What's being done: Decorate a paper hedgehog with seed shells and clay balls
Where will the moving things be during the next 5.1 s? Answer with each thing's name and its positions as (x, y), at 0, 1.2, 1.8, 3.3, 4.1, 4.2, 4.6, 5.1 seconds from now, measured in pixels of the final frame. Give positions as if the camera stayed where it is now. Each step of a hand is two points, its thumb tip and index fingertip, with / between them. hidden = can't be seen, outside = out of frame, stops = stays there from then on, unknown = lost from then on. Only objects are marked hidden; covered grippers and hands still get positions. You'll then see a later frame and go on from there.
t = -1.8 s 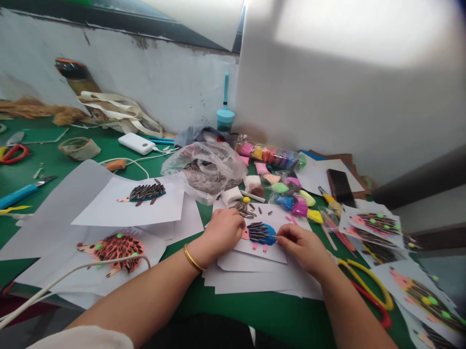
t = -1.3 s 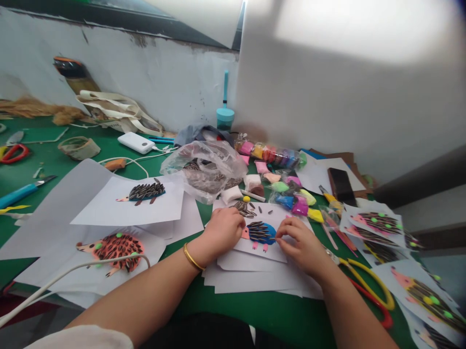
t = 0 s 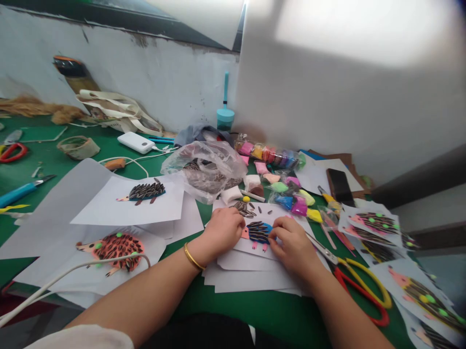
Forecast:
left hand: (239, 225)/(244, 229) (239, 225)/(244, 229) (239, 225)/(244, 229) (237, 221)/(244, 221) (240, 224)/(249, 221) (240, 224)/(249, 222) (238, 225)/(246, 225) (249, 253)/(251, 218)
right hand: (272, 236)/(270, 239) (270, 236)/(269, 239) (280, 229)/(277, 229) (270, 203)/(268, 204) (276, 220)/(273, 222) stops

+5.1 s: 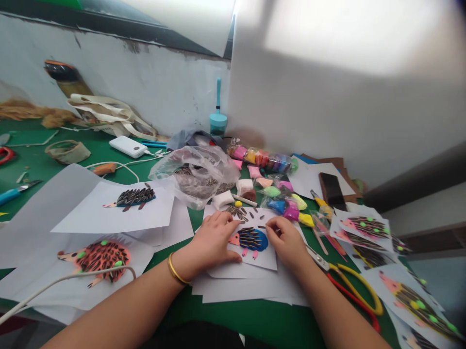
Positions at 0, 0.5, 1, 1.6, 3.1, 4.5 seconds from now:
right hand: (268, 227)/(267, 230) (265, 228)/(264, 232) (264, 228)/(264, 231) (264, 228)/(263, 232) (262, 230)/(254, 229) (260, 226)/(255, 228)

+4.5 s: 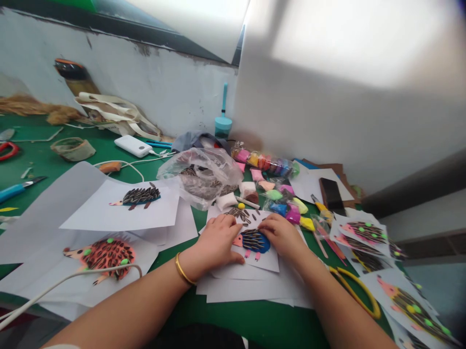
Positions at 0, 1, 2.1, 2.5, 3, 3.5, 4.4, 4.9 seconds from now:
dark sunflower seed shell: hidden (259, 212) (265, 234) (266, 237) hidden hidden hidden hidden
left hand: (243, 264)/(243, 230) (244, 264)/(245, 228) (243, 264)/(244, 229) (243, 263)/(243, 229) (244, 263)/(244, 229) (253, 265)/(251, 227) stops
right hand: (263, 228)/(258, 229) (261, 214)/(258, 212) (270, 235)/(265, 236) (270, 237)/(268, 239) (272, 230)/(258, 228) (269, 233)/(256, 229) stops

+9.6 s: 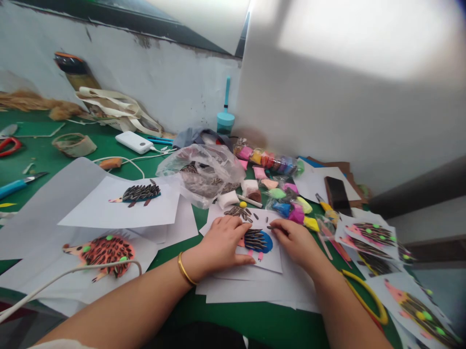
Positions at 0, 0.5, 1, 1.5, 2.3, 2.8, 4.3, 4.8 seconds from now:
dark sunflower seed shell: (269, 228) (265, 232) (263, 232) (263, 232) (263, 233) (262, 233) (261, 234) hidden
left hand: (254, 264)/(253, 227) (254, 264)/(254, 227) (253, 264)/(253, 226) (254, 264)/(254, 226) (253, 264)/(253, 226) (253, 264)/(253, 226) (255, 262)/(253, 228) (227, 207)/(231, 207)
right hand: (275, 229)/(269, 227) (272, 232)/(267, 234) (270, 233)/(265, 235) (269, 233)/(264, 236) (268, 233)/(263, 236) (268, 233)/(263, 236) (271, 223)/(265, 221) (246, 212)/(238, 209)

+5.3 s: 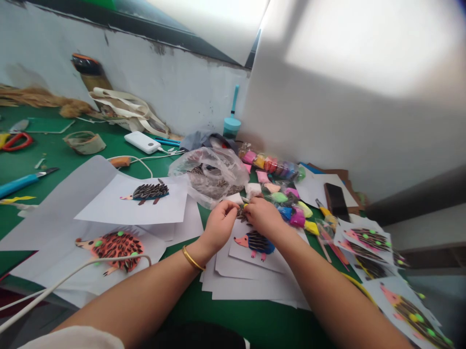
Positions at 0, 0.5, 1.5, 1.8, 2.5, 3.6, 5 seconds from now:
small yellow clay ball: (245, 207) (248, 205) (252, 202) (260, 206) (276, 218) hidden (276, 216)
left hand: (235, 209)/(239, 210) (237, 209)/(240, 210) (237, 211)/(241, 211) (238, 212)/(241, 211) (240, 213)/(243, 213) (242, 217)/(244, 215) (244, 260)/(249, 223)
right hand: (247, 213)/(245, 214) (243, 209)/(243, 210) (254, 202)/(252, 200) (265, 201)/(269, 209) (281, 219)/(273, 216) (260, 208)/(258, 209) (277, 240)/(276, 243)

